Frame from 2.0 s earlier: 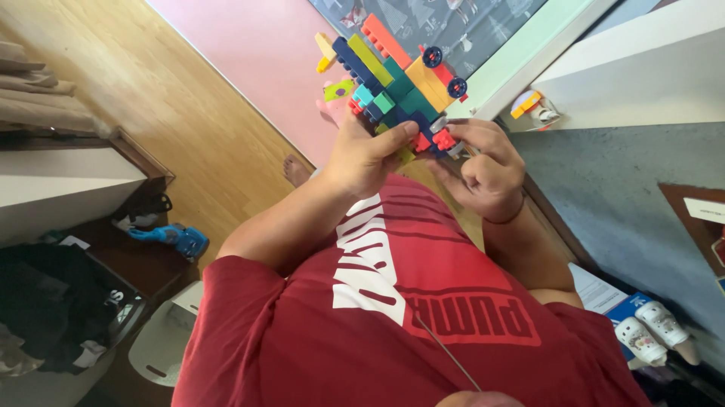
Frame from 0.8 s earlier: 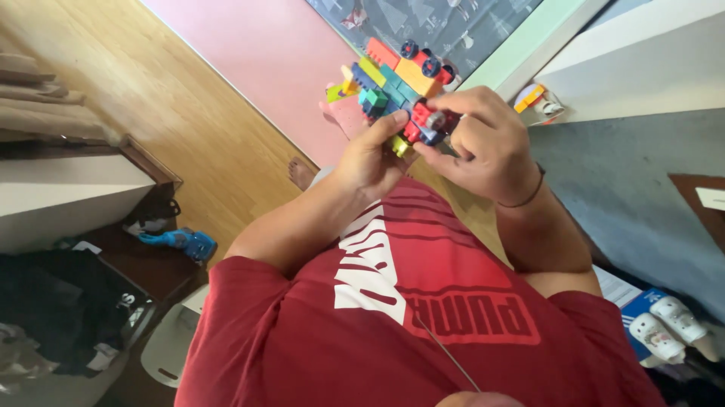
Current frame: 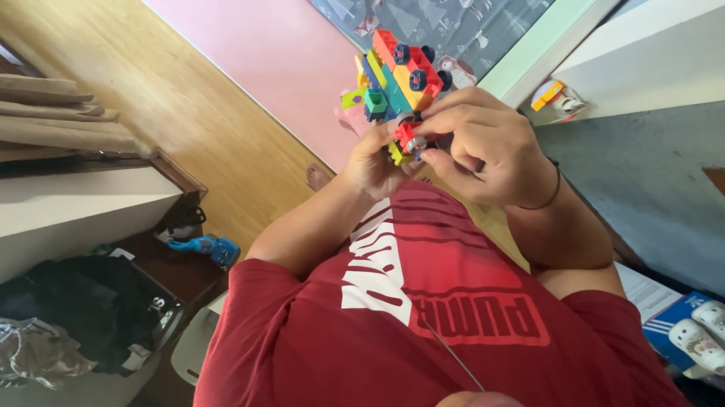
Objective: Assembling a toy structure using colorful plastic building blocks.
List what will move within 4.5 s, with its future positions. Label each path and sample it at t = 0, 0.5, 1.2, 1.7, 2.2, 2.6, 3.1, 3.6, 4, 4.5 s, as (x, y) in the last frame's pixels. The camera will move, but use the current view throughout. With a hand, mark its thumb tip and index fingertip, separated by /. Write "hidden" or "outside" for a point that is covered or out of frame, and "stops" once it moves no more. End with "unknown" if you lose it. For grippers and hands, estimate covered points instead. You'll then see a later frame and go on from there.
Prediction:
multicolored building block structure: (390, 86) (385, 95) (381, 113) (382, 144) (398, 159) stops
red wheel base with gray wheels: (409, 136) (427, 141) (441, 191) (446, 234) (450, 116) (442, 118) (440, 125) (443, 123) (437, 119) (431, 121)
orange and red block with dark blue wheels: (417, 68) (422, 82) (430, 119) (424, 155) (433, 180) stops
left hand: (394, 123)/(420, 103) (399, 134)/(406, 95) (389, 153)/(382, 102) (371, 136)/(379, 110) (396, 149)/(407, 129) (410, 143)/(409, 139) (424, 145)/(425, 136) (420, 143)/(419, 135) (422, 155)/(422, 139) (417, 157)/(414, 144)
right hand: (424, 151)/(475, 162) (436, 152)/(490, 172) (441, 180)/(485, 188) (461, 225)/(505, 214) (457, 103)/(501, 97) (445, 103)/(491, 95) (440, 109)/(487, 107) (455, 110)/(500, 109) (446, 143)/(491, 134) (491, 126)/(500, 133)

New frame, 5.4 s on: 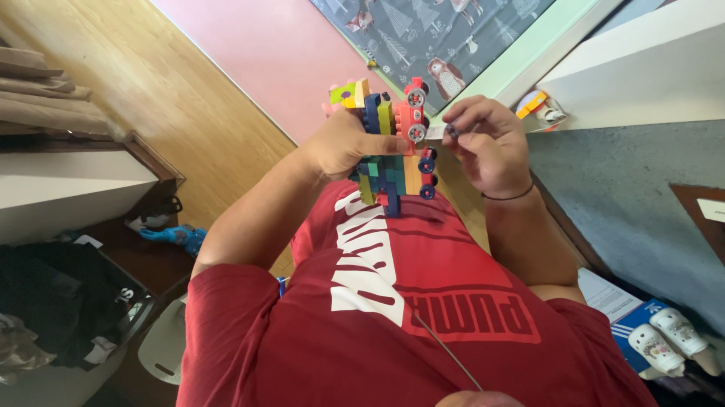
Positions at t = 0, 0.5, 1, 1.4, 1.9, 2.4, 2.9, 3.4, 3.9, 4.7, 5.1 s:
red wheel base with gray wheels: (416, 111) (424, 118) (456, 91) (438, 110) (432, 120) (416, 109) (419, 108) (421, 110) (427, 114) (412, 112) (401, 116)
orange and red block with dark blue wheels: (426, 175) (430, 181) (427, 182) (435, 186) (435, 190) (431, 184) (437, 181) (438, 183) (440, 188) hidden hidden
small gray block: (451, 131) hidden hidden hidden hidden hidden (437, 139) (429, 149) (430, 155) (420, 147) (417, 149)
left hand: (405, 147)/(409, 137) (410, 152)/(414, 141) (408, 157)/(409, 141) (416, 161)/(407, 153) (417, 162)/(414, 153) (405, 154)/(410, 140) (409, 151)/(412, 143) (412, 152)/(415, 144) (414, 156)/(416, 148) (407, 157)/(410, 138) (401, 157)/(407, 138)
right hand: (466, 134)/(463, 128) (421, 122)/(427, 121) (452, 102)/(450, 108) (437, 116)/(443, 119) (433, 125)/(441, 126) (465, 134)/(449, 134) (444, 148)/(455, 125) (438, 154)/(442, 142) (437, 159)/(438, 149) (426, 155)/(433, 133) (424, 158)/(431, 137)

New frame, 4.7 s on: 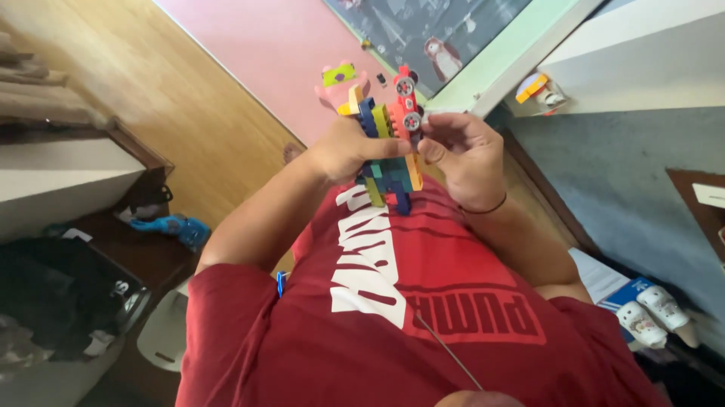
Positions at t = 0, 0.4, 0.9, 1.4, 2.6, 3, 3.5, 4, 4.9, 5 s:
multicolored building block structure: (385, 156) (382, 158) (339, 137) (433, 142) (473, 148) (496, 143) (478, 174) (472, 180) (485, 185) (484, 186)
red wheel base with gray wheels: (408, 99) (397, 103) (330, 87) (436, 84) (477, 130) (506, 116) (508, 142) (509, 150) (524, 161) (523, 162)
orange and red block with dark blue wheels: hidden hidden hidden (492, 252) (478, 216) (503, 167) (510, 186) (492, 193) (501, 197) (501, 197)
small gray block: (417, 136) (414, 138) (570, 178) hidden hidden hidden hidden hidden hidden hidden
left hand: (404, 147)/(406, 126) (398, 147)/(404, 127) (347, 135)/(345, 103) (437, 137)/(441, 109) (480, 146)/(476, 140) (505, 139)/(505, 130) (490, 164)/(492, 160) (488, 175)/(489, 171) (504, 184)/(505, 179) (504, 183)/(505, 180)
right hand: (424, 145)/(431, 121) (422, 147)/(428, 126) (588, 155)/(576, 165) (480, 281)/(482, 283) (457, 193)/(461, 195) (499, 163)/(505, 161) (525, 185)/(519, 163) (502, 196)/(510, 179) (501, 197)/(515, 190) (500, 197)/(514, 190)

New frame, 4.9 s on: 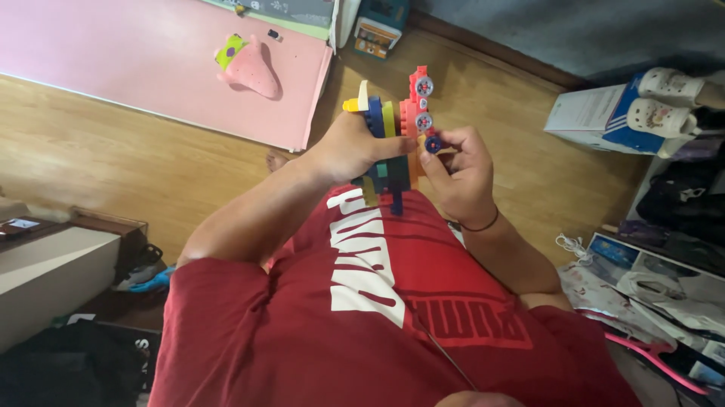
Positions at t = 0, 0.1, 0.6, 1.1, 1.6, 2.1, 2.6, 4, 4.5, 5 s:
multicolored building block structure: (389, 156) (389, 157) (389, 157) (390, 160) (395, 160) (399, 164) (405, 151) (383, 77) (362, 57) (368, 73)
red wheel base with gray wheels: (423, 101) (423, 101) (426, 106) (427, 112) (433, 113) (437, 119) (447, 101) (450, 114) (423, 107) (423, 129)
orange and red block with dark blue wheels: (431, 150) (431, 151) (429, 154) (429, 165) (434, 164) (435, 168) (441, 156) (384, 121) (363, 107) (365, 124)
small gray block: hidden hidden hidden hidden hidden hidden hidden hidden (442, 129) (541, 81)
left hand: (410, 143)/(412, 134) (411, 142)/(413, 135) (415, 147)/(414, 142) (415, 152)/(415, 145) (419, 153)/(419, 146) (420, 164)/(417, 158) (399, 132)/(417, 120) (383, 100)/(382, 80) (356, 74)/(352, 48) (360, 86)/(350, 46)
right hand: (425, 155)/(438, 138) (424, 155)/(437, 138) (420, 162)/(436, 141) (435, 176)/(445, 136) (431, 165)/(442, 147) (430, 169)/(442, 150) (440, 157)/(449, 128) (408, 143)/(425, 111) (450, 132)/(452, 118) (546, 90)/(562, 64)

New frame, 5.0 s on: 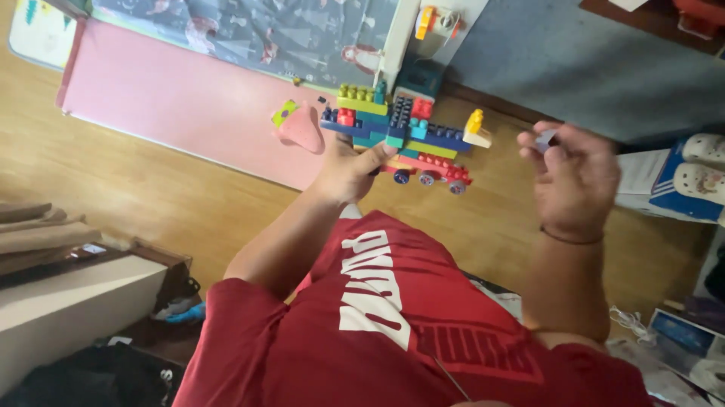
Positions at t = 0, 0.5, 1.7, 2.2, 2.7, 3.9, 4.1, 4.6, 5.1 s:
multicolored building block structure: (397, 132) (419, 175) (435, 159) (438, 156) (438, 154) (442, 163) (442, 163) (440, 165) (447, 167)
red wheel base with gray wheels: (443, 179) (452, 219) hidden hidden hidden hidden hidden hidden hidden
orange and red block with dark blue wheels: (393, 174) (402, 201) hidden hidden hidden hidden hidden hidden hidden
small gray block: (546, 140) (500, 121) (447, 148) (454, 145) (452, 144) (475, 139) (464, 142) (457, 141) (472, 140)
left hand: (389, 143)/(382, 111) (398, 164)/(409, 141) (448, 180)/(450, 158) (445, 174)/(444, 149) (437, 169)/(435, 143) (433, 155)/(438, 134) (435, 156)/(440, 134) (435, 153)/(436, 136) (443, 161)/(445, 140)
right hand: (551, 148)/(563, 127) (505, 126)/(512, 116) (445, 161)/(461, 145) (450, 158)/(469, 145) (451, 157)/(469, 145) (484, 146)/(490, 127) (469, 148)/(474, 132) (461, 148)/(466, 138) (473, 151)/(480, 133)

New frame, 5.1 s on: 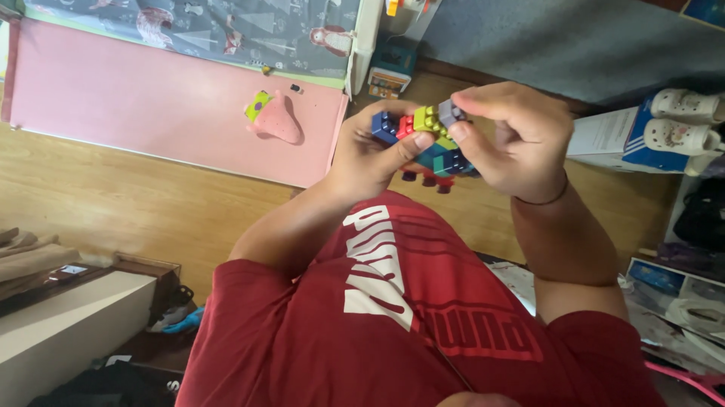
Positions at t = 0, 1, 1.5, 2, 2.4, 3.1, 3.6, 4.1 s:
multicolored building block structure: (428, 145) (425, 146) (431, 133) (424, 119) (425, 130) (405, 150) (442, 138) (502, 132)
red wheel base with gray wheels: hidden hidden (455, 184) (460, 174) (456, 176) (418, 197) (429, 176) (480, 157)
orange and red block with dark blue wheels: hidden hidden (407, 168) (407, 157) (408, 156) (387, 174) (420, 146) (481, 129)
small gray block: (451, 113) (441, 119) (424, 87) (397, 66) (400, 80) (408, 114) (462, 113) (533, 110)
left hand: (424, 139)/(424, 118) (423, 136)/(423, 116) (403, 107)/(408, 91) (389, 90)/(394, 72) (407, 110)/(403, 81) (388, 133)/(380, 105) (370, 141)/(370, 139) (335, 181)/(327, 182)
right hand: (453, 124)/(458, 105) (445, 126)/(450, 113) (487, 125)/(510, 61) (475, 145)/(493, 92) (457, 147)/(476, 96) (424, 175)/(418, 133) (443, 161)/(457, 129) (495, 148)/(518, 130)

